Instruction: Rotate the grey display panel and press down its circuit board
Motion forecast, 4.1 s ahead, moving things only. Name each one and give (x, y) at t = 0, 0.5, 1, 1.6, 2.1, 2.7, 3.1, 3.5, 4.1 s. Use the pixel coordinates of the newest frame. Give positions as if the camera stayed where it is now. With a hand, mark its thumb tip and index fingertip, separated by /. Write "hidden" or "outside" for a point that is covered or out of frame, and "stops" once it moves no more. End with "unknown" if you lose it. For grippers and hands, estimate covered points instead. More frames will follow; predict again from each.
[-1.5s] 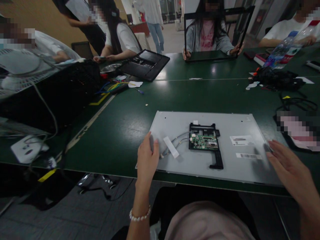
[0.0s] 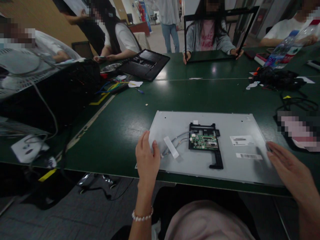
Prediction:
grey display panel: (206, 145) (206, 145) (204, 144) (199, 143) (191, 141) (184, 139) (180, 138) (178, 137) (173, 136)
left hand: (155, 143)/(150, 132) (153, 143)/(149, 134) (153, 144)/(150, 134) (211, 170)/(216, 158) (244, 174)/(244, 161) (230, 167)/(232, 158) (222, 163)/(226, 155) (218, 162)/(222, 153) (209, 159)/(212, 149)
right hand: (268, 154)/(269, 145) (268, 154)/(269, 145) (266, 153)/(266, 144) (250, 159)/(249, 147) (242, 159)/(240, 147) (236, 160)/(230, 148) (231, 159)/(224, 147) (229, 159)/(221, 147) (221, 164)/(214, 147)

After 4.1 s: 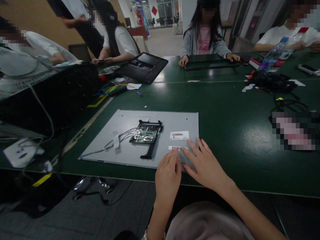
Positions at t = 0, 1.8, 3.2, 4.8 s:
grey display panel: (146, 138) (139, 136) stops
green circuit board in black bracket: (146, 135) (118, 122) (140, 132) (140, 132)
long grey tape strip: (117, 141) hidden (110, 144) hidden
left hand: (176, 160)/(180, 151) (118, 135)/(114, 141) (113, 137)/(100, 142) unknown
right hand: (186, 165)/(182, 149) (173, 169)/(172, 149) (172, 168)/(171, 147) unknown

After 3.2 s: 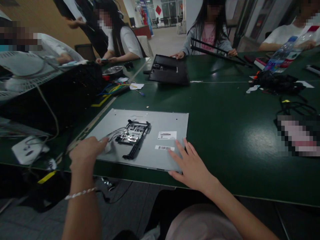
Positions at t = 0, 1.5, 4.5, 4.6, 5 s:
grey display panel: (138, 138) (138, 138) (142, 143) (143, 143) (146, 143)
long grey tape strip: (107, 147) hidden (69, 140) stops

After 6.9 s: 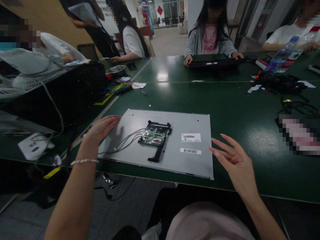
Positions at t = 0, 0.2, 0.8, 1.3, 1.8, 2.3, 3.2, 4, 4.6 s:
grey display panel: (159, 140) (159, 140) (159, 140) (159, 140) (158, 142) (162, 144) (172, 145) (175, 147) (178, 146)
left hand: (116, 120)/(117, 117) (117, 120)/(118, 116) (119, 123)/(120, 118) (119, 123)/(120, 119) (114, 121)/(116, 119) (113, 120)/(117, 119) (120, 125)/(123, 121) (120, 123)/(126, 121) (123, 125)/(128, 123)
right hand: (217, 153)/(221, 136) (215, 155)/(218, 140) (203, 181)/(197, 161) (206, 168)/(202, 154) (229, 144)/(222, 132) (238, 147)/(228, 134) (237, 149)/(236, 137) (241, 150)/(240, 138) (243, 151)/(241, 139)

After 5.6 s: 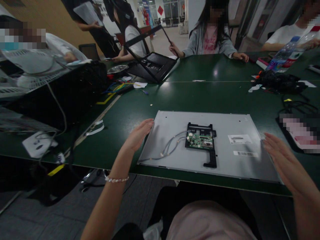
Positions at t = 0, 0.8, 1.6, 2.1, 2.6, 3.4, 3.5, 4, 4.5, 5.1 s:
short white tape piece: (99, 123) (99, 123) (99, 123) (99, 123) (99, 123) hidden hidden hidden (170, 119) (198, 122)
left hand: (154, 124)/(154, 121) (189, 151)/(196, 123) (160, 122)/(158, 113) (149, 126)/(150, 120) (143, 125)/(142, 117) (112, 117)/(109, 124) (111, 117)/(111, 124) (113, 118)/(114, 121) (176, 118)/(178, 118) (197, 123)/(201, 123)
right hand: (265, 146)/(266, 134) (210, 154)/(210, 132) (242, 141)/(245, 127) (260, 143)/(263, 132) (253, 147)/(258, 134) (245, 150)/(250, 137) (245, 150)/(250, 137) (246, 150)/(250, 137) stops

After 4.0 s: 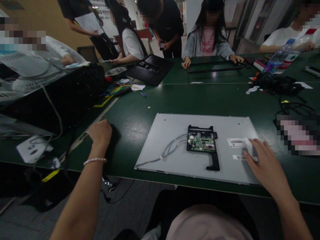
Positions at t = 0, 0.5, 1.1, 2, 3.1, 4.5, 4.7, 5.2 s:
long grey tape strip: (88, 138) (88, 138) (88, 138) (88, 138) (88, 138) (95, 133) (99, 133) (158, 148)
short white tape piece: hidden (167, 124) (197, 126) stops
left hand: (110, 122)/(112, 126) (174, 123)/(177, 123) (195, 127)/(200, 127) (195, 127)/(196, 128) (196, 127)/(198, 128) (100, 134)/(101, 138) (102, 133)/(101, 134) (156, 146)/(161, 144)

